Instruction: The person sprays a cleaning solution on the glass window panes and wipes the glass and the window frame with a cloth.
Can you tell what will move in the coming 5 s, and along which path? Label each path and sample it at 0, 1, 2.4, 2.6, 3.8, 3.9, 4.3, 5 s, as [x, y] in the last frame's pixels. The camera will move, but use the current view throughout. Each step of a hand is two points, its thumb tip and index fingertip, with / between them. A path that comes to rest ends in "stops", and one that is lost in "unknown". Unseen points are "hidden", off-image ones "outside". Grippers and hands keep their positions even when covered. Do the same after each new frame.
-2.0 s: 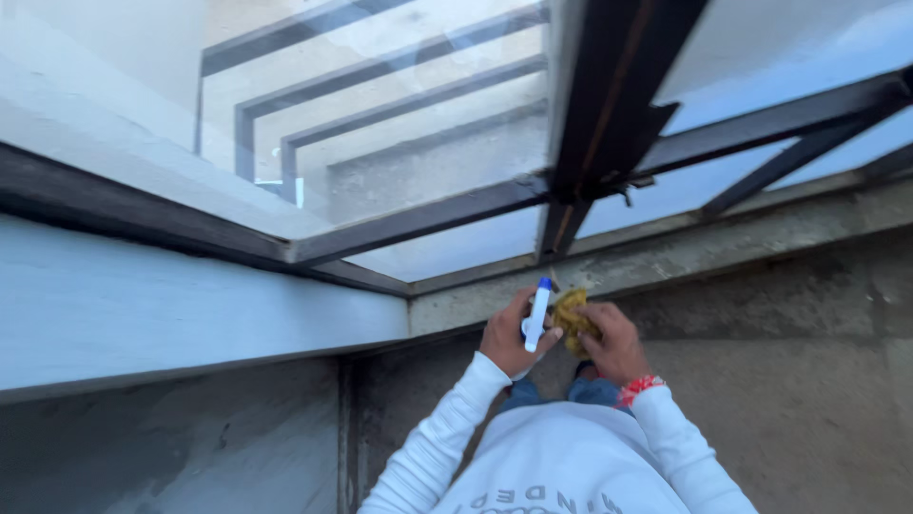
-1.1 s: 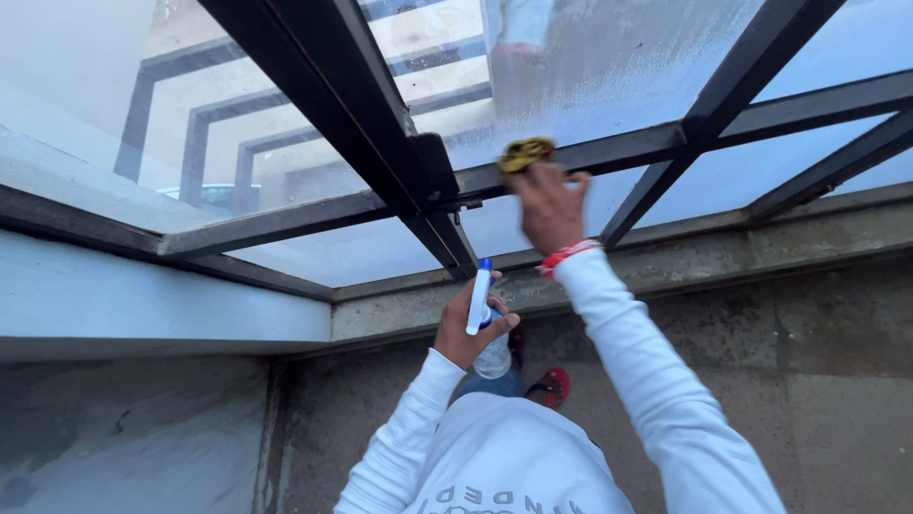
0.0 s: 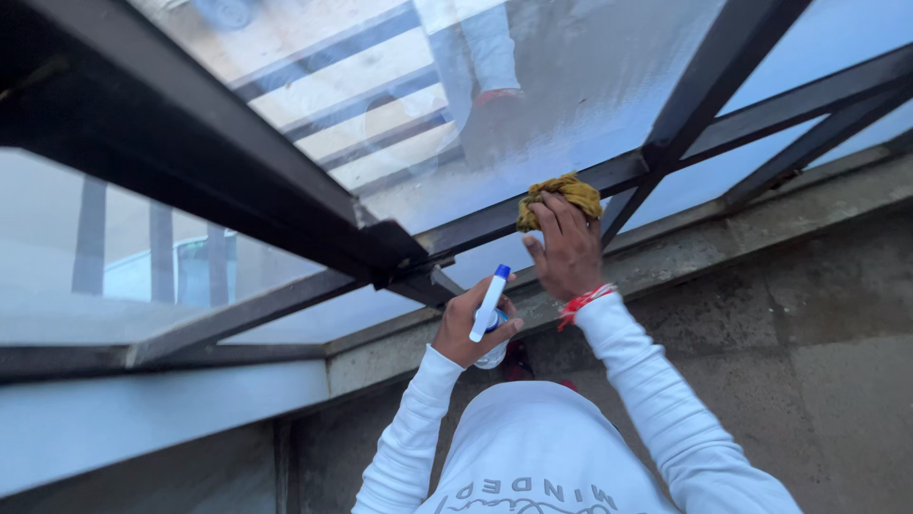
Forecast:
spray bottle with white and blue nozzle: [489, 316] [395, 325] [422, 306] [445, 297] [574, 254] [581, 248] [606, 232] [615, 211]
yellow cloth: [559, 200] [533, 183] [505, 206] [535, 198] [747, 116] [709, 118] [746, 100] [781, 94]
left hand: [520, 324]/[511, 277] [419, 334]/[420, 289] [444, 315]/[443, 272] [473, 300]/[467, 256] [604, 263]/[609, 213] [609, 256]/[613, 206] [634, 242]/[640, 190] [641, 220]/[644, 168]
right hand: [526, 236]/[536, 206] [517, 184]/[533, 178] [507, 235]/[491, 207] [531, 234]/[528, 196] [745, 154]/[767, 106] [685, 157]/[701, 121] [747, 127]/[766, 89] [796, 121]/[799, 93]

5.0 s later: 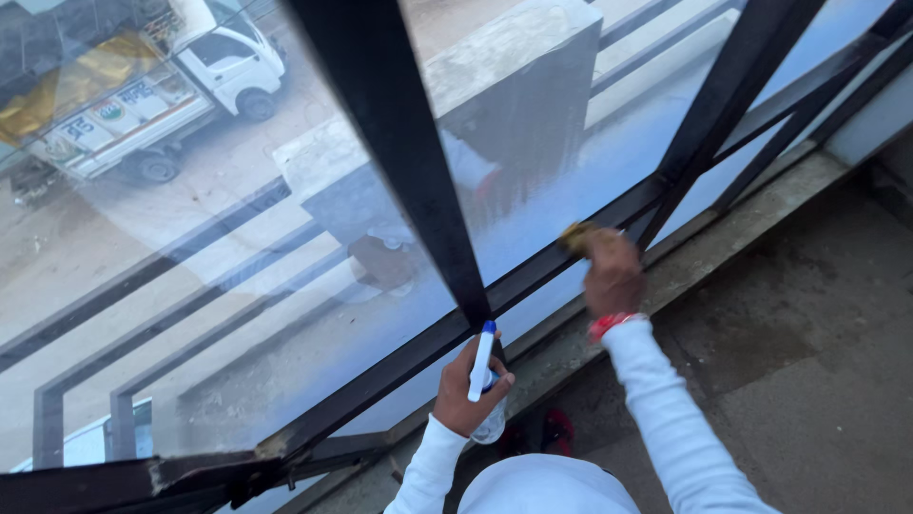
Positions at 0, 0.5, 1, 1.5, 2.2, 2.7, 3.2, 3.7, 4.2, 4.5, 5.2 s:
spray bottle with white and blue nozzle: [485, 378] [471, 380] [448, 382] [509, 336] [519, 300] [528, 306] [498, 331] [470, 369] [443, 394] [445, 408] [469, 416]
yellow cloth: [576, 238] [498, 276] [522, 247] [622, 178] [570, 203] [545, 232] [581, 202] [596, 191] [486, 286] [590, 205] [484, 284]
left hand: [509, 380]/[495, 331] [494, 380]/[484, 335] [472, 383]/[457, 336] [530, 330]/[503, 293] [538, 291]/[504, 260] [550, 299]/[522, 265] [520, 324]/[491, 291] [493, 362]/[470, 324] [469, 387]/[449, 345] [472, 401]/[448, 360] [493, 402]/[459, 369]
right hand: [596, 254]/[587, 237] [510, 293]/[502, 272] [527, 259]/[514, 246] [609, 197]/[604, 183] [569, 219]/[568, 203] [536, 253]/[535, 235] [567, 215]/[575, 203] [575, 210]/[584, 194] [490, 317]/[477, 294] [558, 234]/[567, 211] [481, 312]/[480, 281]

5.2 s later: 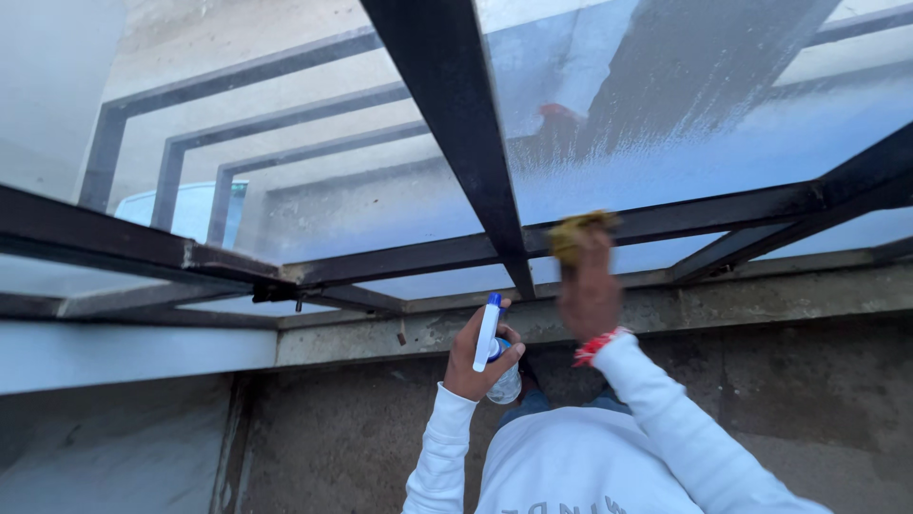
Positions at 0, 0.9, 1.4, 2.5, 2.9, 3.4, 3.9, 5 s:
spray bottle with white and blue nozzle: [492, 347] [491, 349] [505, 342] [506, 347] [551, 329] [529, 330] [512, 332] [501, 343]
yellow cloth: [581, 236] [519, 266] [519, 259] [731, 233] [662, 251] [608, 274] [735, 247] [731, 251]
left hand: [521, 349]/[507, 301] [517, 349]/[501, 302] [536, 345]/[519, 294] [537, 350]/[521, 302] [585, 341]/[574, 286] [559, 340]/[549, 290] [541, 337]/[530, 288] [530, 348]/[519, 299]
right hand: [560, 261]/[578, 230] [536, 289]/[526, 248] [539, 298]/[529, 255] [722, 270]/[759, 225] [645, 281]/[673, 250] [595, 278]/[614, 270] [711, 241]/[734, 247] [745, 246]/[741, 252]

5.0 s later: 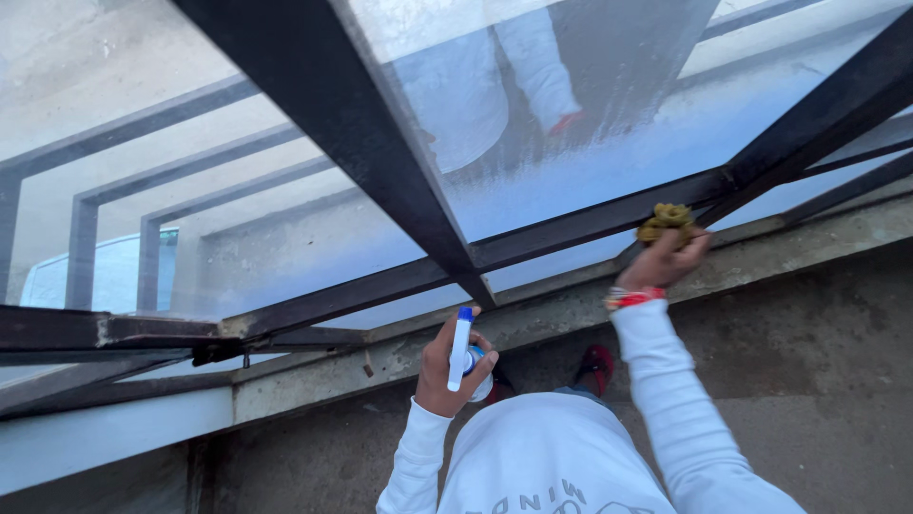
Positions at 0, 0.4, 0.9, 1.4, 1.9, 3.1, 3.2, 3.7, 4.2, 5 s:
spray bottle with white and blue nozzle: [465, 356] [429, 369] [393, 379] [370, 393] [362, 397] [545, 379] [567, 378] [639, 375] [631, 349] [634, 298]
yellow cloth: [668, 226] [552, 271] [484, 290] [443, 311] [465, 302] [686, 264] [630, 290] [790, 215] [828, 174] [738, 185]
left hand: [494, 355]/[475, 308] [458, 369]/[445, 320] [422, 385]/[413, 335] [399, 399]/[388, 348] [390, 401]/[378, 351] [576, 388]/[568, 332] [599, 388]/[591, 332] [673, 387]/[662, 327] [660, 363]/[658, 305] [660, 316]/[667, 261]
right hand: [679, 219]/[677, 225] [563, 269]/[565, 264] [489, 301]/[501, 298] [438, 319]/[452, 316] [464, 308]/[470, 309] [676, 259]/[702, 259] [617, 288]/[635, 275] [750, 240]/[767, 196] [821, 205]/[830, 163] [727, 215]/[745, 180]

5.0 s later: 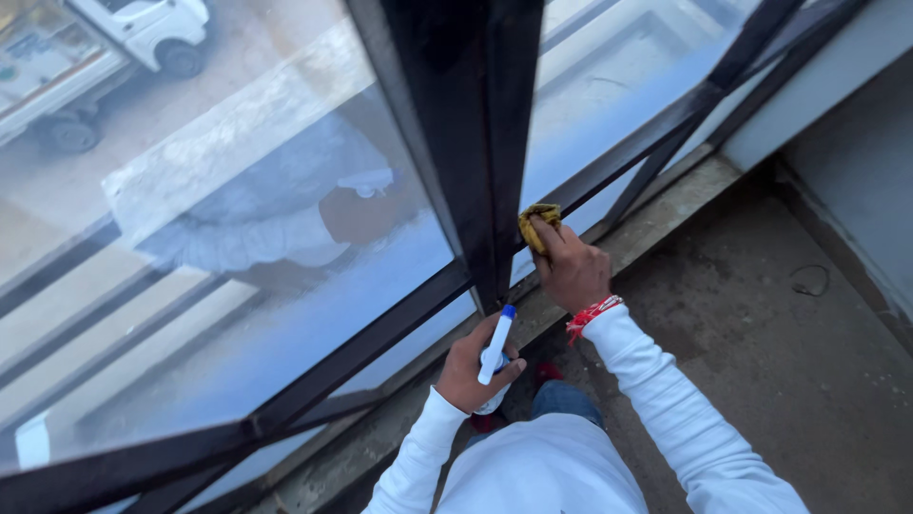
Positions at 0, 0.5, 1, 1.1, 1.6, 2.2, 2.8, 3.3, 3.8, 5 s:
spray bottle with white and blue nozzle: [495, 358] [500, 309] [565, 285] [566, 285] [569, 288] [564, 320] [566, 345] [557, 358] [547, 372] [552, 366]
yellow cloth: [538, 226] [632, 139] [674, 118] [668, 119] [666, 134] [666, 142] [644, 168] [578, 234] [583, 238] [589, 238]
left hand: [521, 366]/[509, 313] [526, 311]/[503, 266] [594, 287]/[574, 242] [594, 286]/[571, 241] [597, 288]/[570, 243] [593, 316]/[561, 275] [592, 338]/[555, 301] [576, 352]/[554, 323] [564, 359]/[547, 334] [571, 359]/[551, 330]
right hand: [542, 251]/[540, 221] [628, 160]/[634, 131] [671, 118]/[683, 127] [667, 117]/[675, 120] [662, 127]/[671, 130] [660, 145]/[673, 136] [627, 195]/[630, 160] [583, 244]/[575, 226] [589, 248]/[581, 230] [597, 244]/[591, 225]

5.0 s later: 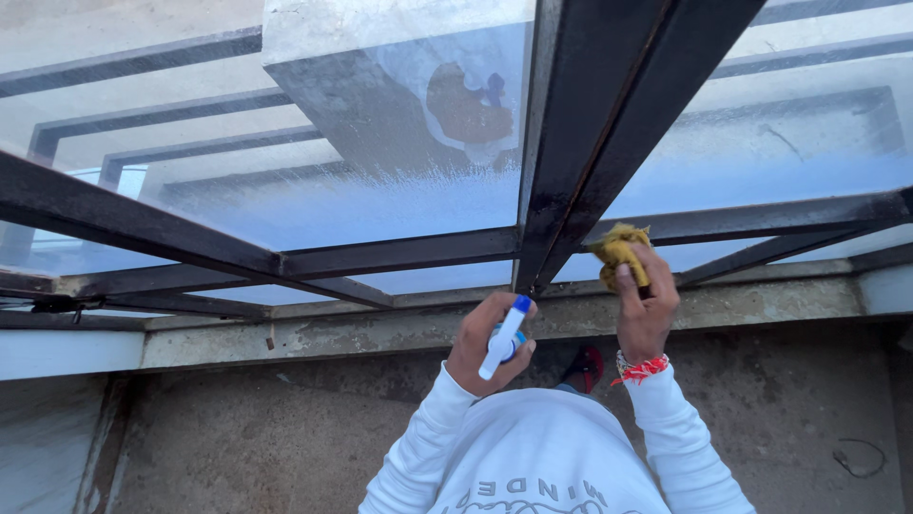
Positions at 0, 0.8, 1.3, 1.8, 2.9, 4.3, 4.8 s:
spray bottle with white and blue nozzle: [505, 340] [468, 336] [469, 329] [472, 319] [518, 309] [456, 321] [430, 332]
yellow cloth: [621, 253] [571, 264] [567, 242] [543, 262] [649, 204] [578, 211] [567, 248]
left hand: [526, 345]/[525, 309] [493, 337]/[483, 296] [496, 331]/[484, 291] [498, 322]/[486, 280] [549, 305]/[545, 267] [488, 325]/[479, 274] [459, 341]/[460, 292]
right hand: [624, 263]/[631, 243] [578, 282]/[565, 266] [560, 270]/[542, 257] [545, 286]/[536, 271] [627, 219]/[632, 216] [557, 220]/[556, 203] [541, 253]/[548, 245]

